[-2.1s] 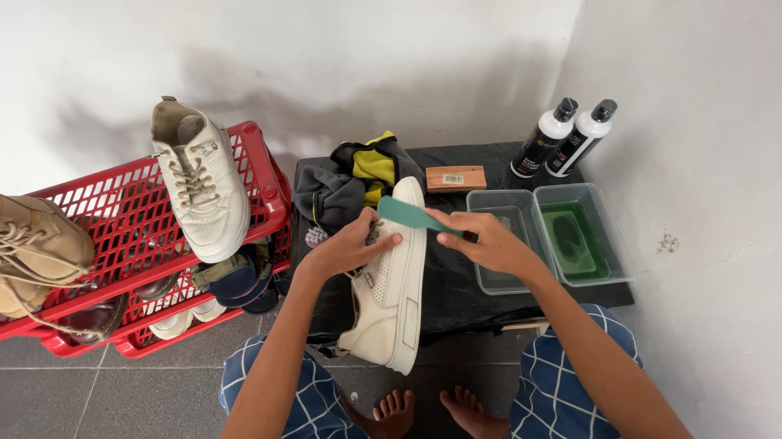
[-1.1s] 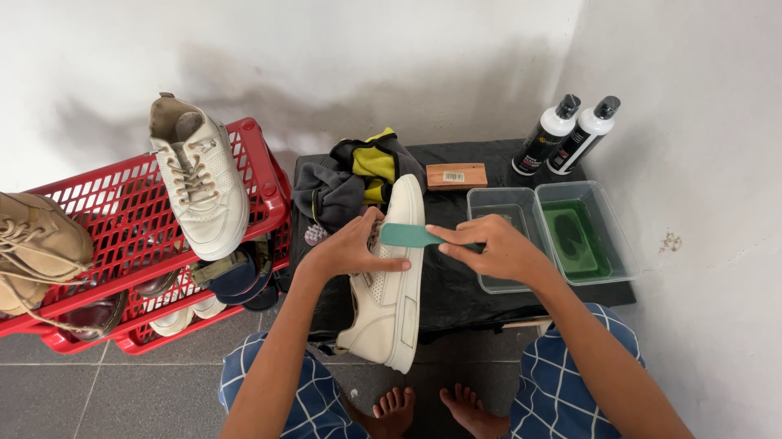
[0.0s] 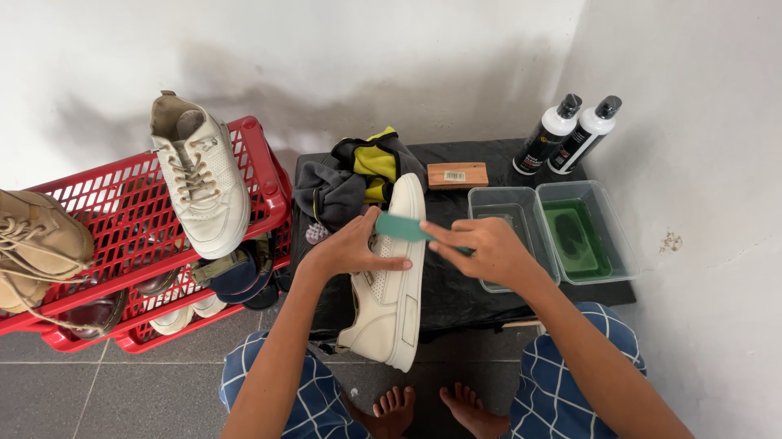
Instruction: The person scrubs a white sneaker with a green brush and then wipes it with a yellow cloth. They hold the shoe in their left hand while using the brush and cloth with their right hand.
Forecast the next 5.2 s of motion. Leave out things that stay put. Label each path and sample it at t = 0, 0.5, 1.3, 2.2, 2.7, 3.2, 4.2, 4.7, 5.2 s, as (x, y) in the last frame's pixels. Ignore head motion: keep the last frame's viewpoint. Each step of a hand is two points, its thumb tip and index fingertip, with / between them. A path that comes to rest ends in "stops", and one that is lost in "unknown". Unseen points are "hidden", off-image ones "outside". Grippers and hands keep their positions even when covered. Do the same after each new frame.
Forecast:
green brush: (419, 232) (424, 225) (423, 207) (418, 229) (423, 207) (427, 234) (445, 217) (440, 219) (438, 237)
right hand: (436, 239)/(420, 227) (438, 233)/(425, 219) (436, 217)/(427, 205) (432, 237)/(417, 226) (437, 218)/(423, 205) (443, 240)/(429, 229) (458, 226)/(443, 214) (453, 229)/(439, 216) (454, 245)/(442, 231)

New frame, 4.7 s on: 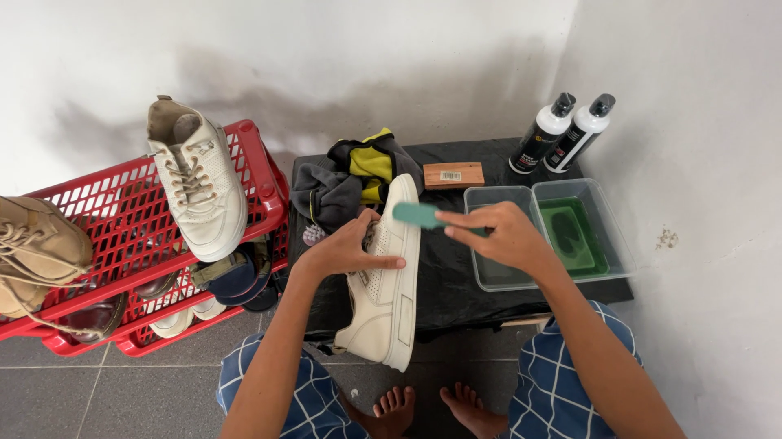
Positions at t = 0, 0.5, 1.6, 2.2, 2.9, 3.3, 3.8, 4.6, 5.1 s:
green brush: (437, 218) (436, 236) (438, 222) (438, 221) (432, 218) (428, 211) stops
right hand: (451, 228)/(436, 216) (452, 244)/(440, 230) (452, 232)/(441, 217) (452, 233)/(440, 219) (448, 233)/(436, 219) (439, 214)/(424, 206) (444, 231)/(428, 221) stops

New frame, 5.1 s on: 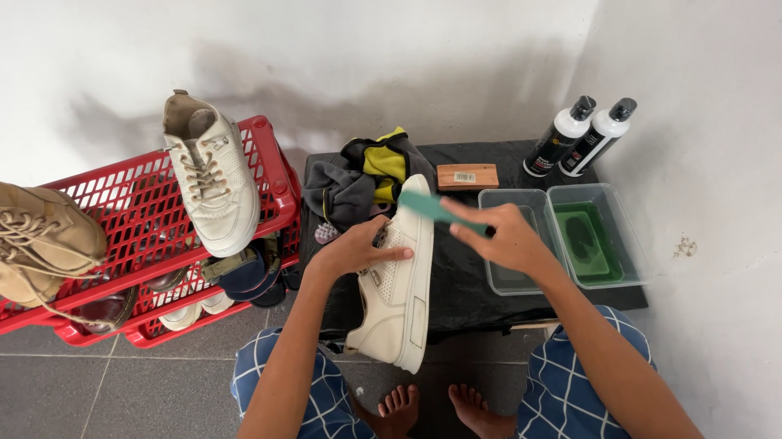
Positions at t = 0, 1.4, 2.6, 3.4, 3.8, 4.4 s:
green brush: (442, 212) (439, 250) (449, 235) (444, 249) (441, 242) (457, 213)
left hand: (414, 253)/(390, 228) (395, 239)/(387, 227) (399, 234)/(385, 229) stops
right hand: (456, 227)/(442, 205) (460, 261)/(442, 242) (470, 244)/(452, 228) (464, 256)/(447, 240) (461, 254)/(446, 236) (471, 230)/(458, 207)

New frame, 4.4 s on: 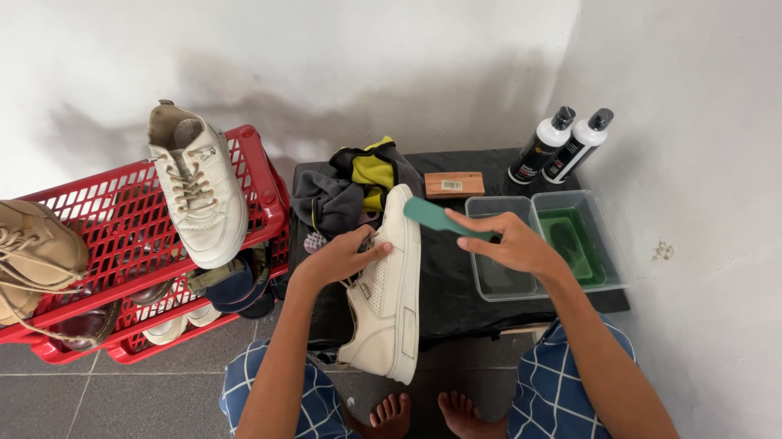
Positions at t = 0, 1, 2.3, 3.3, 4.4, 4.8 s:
green brush: (447, 221) (451, 216) (414, 221) stops
yellow and grey cloth: (376, 169) (376, 169) (374, 166) (373, 144) (389, 164) (381, 165)
left hand: (392, 242)/(373, 234) (390, 241)/(374, 236) (381, 252)/(362, 243) (403, 241)/(362, 248) (408, 240)/(364, 243) (405, 239)/(362, 242)
right hand: (461, 237)/(448, 215) (464, 232)/(454, 207) (404, 187)/(395, 182) (390, 147)/(390, 141) (389, 162)/(385, 159) (341, 194)/(339, 187)

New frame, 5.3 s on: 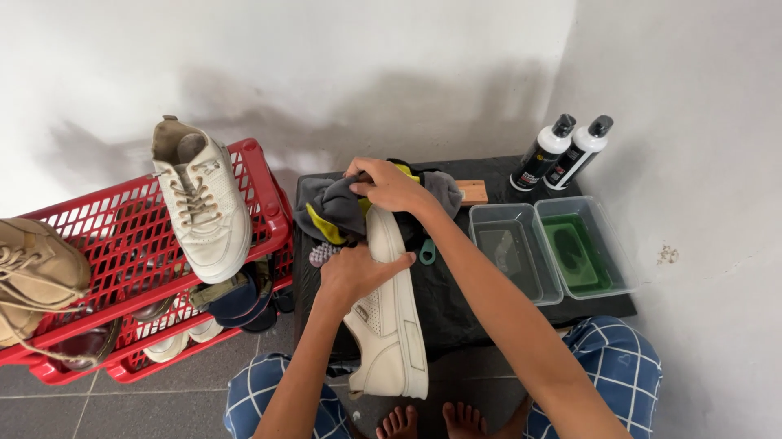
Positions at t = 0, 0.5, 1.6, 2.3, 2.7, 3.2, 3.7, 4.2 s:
white sneaker: (389, 304) (386, 303) (389, 306) (387, 303) (383, 303) (378, 304) (369, 302) (372, 308)
yellow and grey cloth: (334, 210) (403, 166) (409, 218) (412, 208) (419, 217) (426, 227) (435, 211) (421, 245)
left hand: (414, 257)/(370, 260) (407, 256)/(372, 266) (415, 255)/(371, 258) (414, 254)/(369, 256) (405, 250)/(361, 242) (381, 244)/(358, 245) (376, 252)/(360, 250) (383, 248)/(358, 244)
right hand: (352, 183)/(349, 184) (443, 122)/(447, 107) (428, 201)/(426, 204) (419, 188)/(422, 221) (435, 188)/(421, 212) (453, 181)/(440, 181) (425, 188)/(430, 146) (381, 221)/(374, 198)

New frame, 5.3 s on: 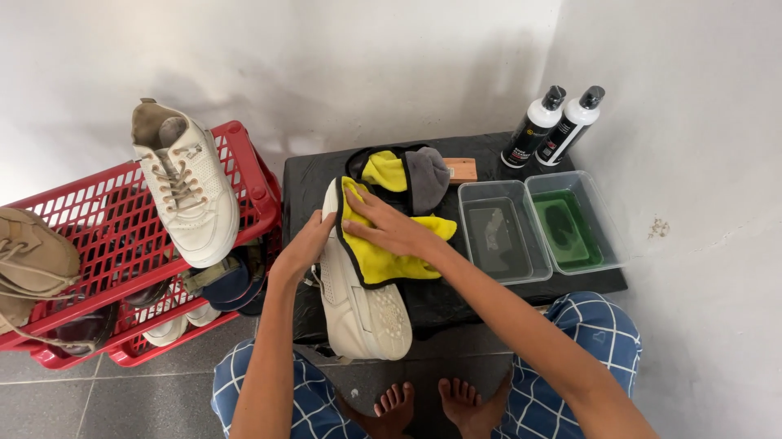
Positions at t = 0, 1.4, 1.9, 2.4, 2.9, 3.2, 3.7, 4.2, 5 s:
white sneaker: (359, 283) (367, 272) (365, 274) (360, 273) (367, 270) (363, 269) (365, 274) (349, 253) (347, 254)
yellow and grey cloth: (391, 241) (413, 242) (417, 271) (421, 299) (421, 268) (426, 281) (424, 279) (415, 265) (416, 277)
left hand: (338, 207)/(334, 215) (361, 207)/(341, 214) (366, 208)/(341, 216) (364, 208)/(341, 217) (373, 208)/(341, 216) (376, 206)/(345, 216) (380, 217)/(331, 201) (351, 197)/(295, 173) (350, 192)/(298, 182)
right hand: (345, 221)/(345, 185) (366, 183)/(368, 214) (371, 267)/(381, 240) (377, 286)/(397, 275) (391, 235)/(375, 232) (394, 256)/(394, 265) (395, 246)/(383, 243) (384, 238)/(376, 217) (379, 251)/(400, 274)

